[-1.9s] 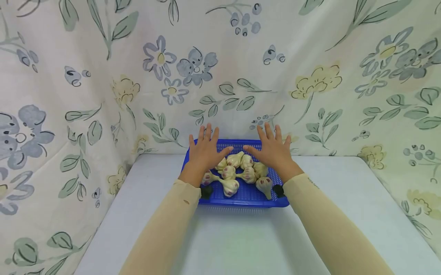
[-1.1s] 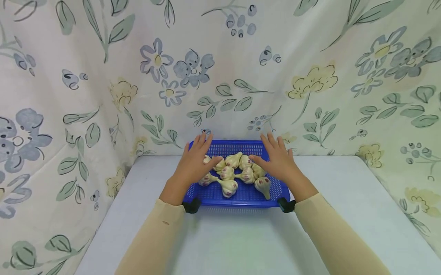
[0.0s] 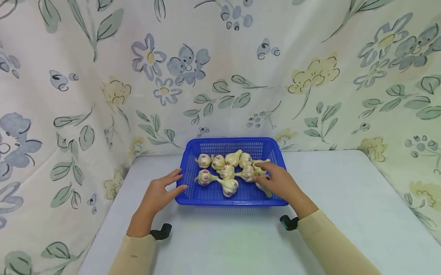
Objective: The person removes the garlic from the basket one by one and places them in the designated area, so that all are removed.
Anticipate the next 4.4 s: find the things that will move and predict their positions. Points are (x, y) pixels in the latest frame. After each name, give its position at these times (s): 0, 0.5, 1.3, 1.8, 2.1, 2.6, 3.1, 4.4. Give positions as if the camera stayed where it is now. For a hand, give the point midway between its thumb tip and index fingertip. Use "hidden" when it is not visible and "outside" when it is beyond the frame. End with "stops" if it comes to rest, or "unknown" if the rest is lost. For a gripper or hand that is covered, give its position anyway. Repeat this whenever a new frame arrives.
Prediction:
white garlic bulb: (229, 187) (229, 187) (229, 187) (228, 187) (223, 189) (221, 191) (219, 191) (215, 179)
right hand: (254, 172) (253, 179) (234, 180) (228, 182) (227, 184) (219, 186) (218, 194) (213, 179)

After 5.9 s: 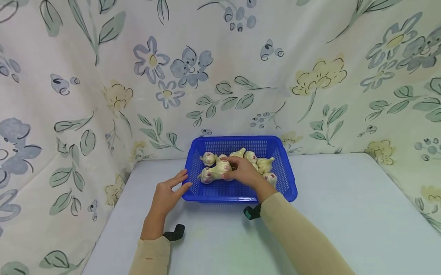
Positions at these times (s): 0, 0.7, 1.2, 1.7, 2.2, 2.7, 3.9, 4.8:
white garlic bulb: (222, 170) (222, 169) (222, 170) (222, 170) (222, 169) (224, 167) (302, 148) (309, 163)
right hand: (220, 167) (221, 166) (220, 167) (220, 167) (220, 166) (222, 164) (304, 144) (312, 159)

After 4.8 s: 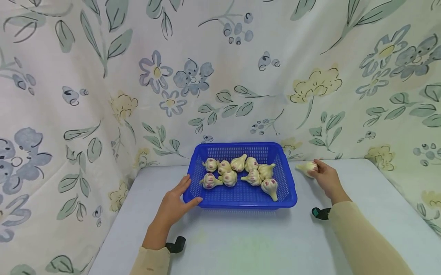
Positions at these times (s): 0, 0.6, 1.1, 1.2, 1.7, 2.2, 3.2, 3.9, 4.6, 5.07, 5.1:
right hand: (312, 165) (310, 162) (310, 161) (310, 161) (310, 161) (309, 161) (308, 162) (308, 162) (305, 156) (297, 152) (296, 152)

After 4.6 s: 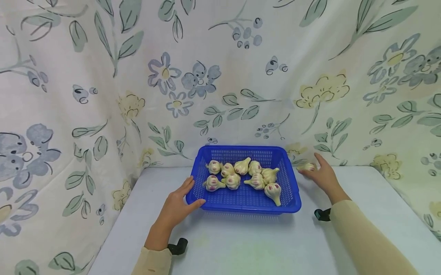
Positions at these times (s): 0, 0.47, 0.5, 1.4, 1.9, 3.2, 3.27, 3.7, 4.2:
right hand: (309, 161) (302, 157) (301, 157) (268, 173) (265, 180) (267, 195) (267, 196) (269, 199) (269, 199)

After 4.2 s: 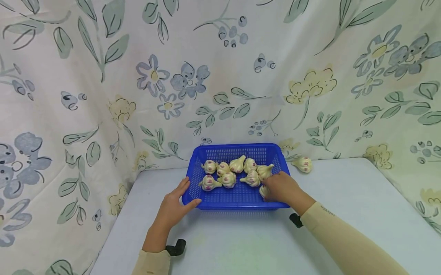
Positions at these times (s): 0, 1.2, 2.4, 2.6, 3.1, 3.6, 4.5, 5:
white garlic bulb: (265, 192) (265, 192) (264, 183) (264, 182) (266, 178) (276, 169) (317, 161) (324, 169)
right hand: (265, 195) (265, 197) (259, 182) (260, 179) (262, 176) (273, 167) (318, 157) (326, 165)

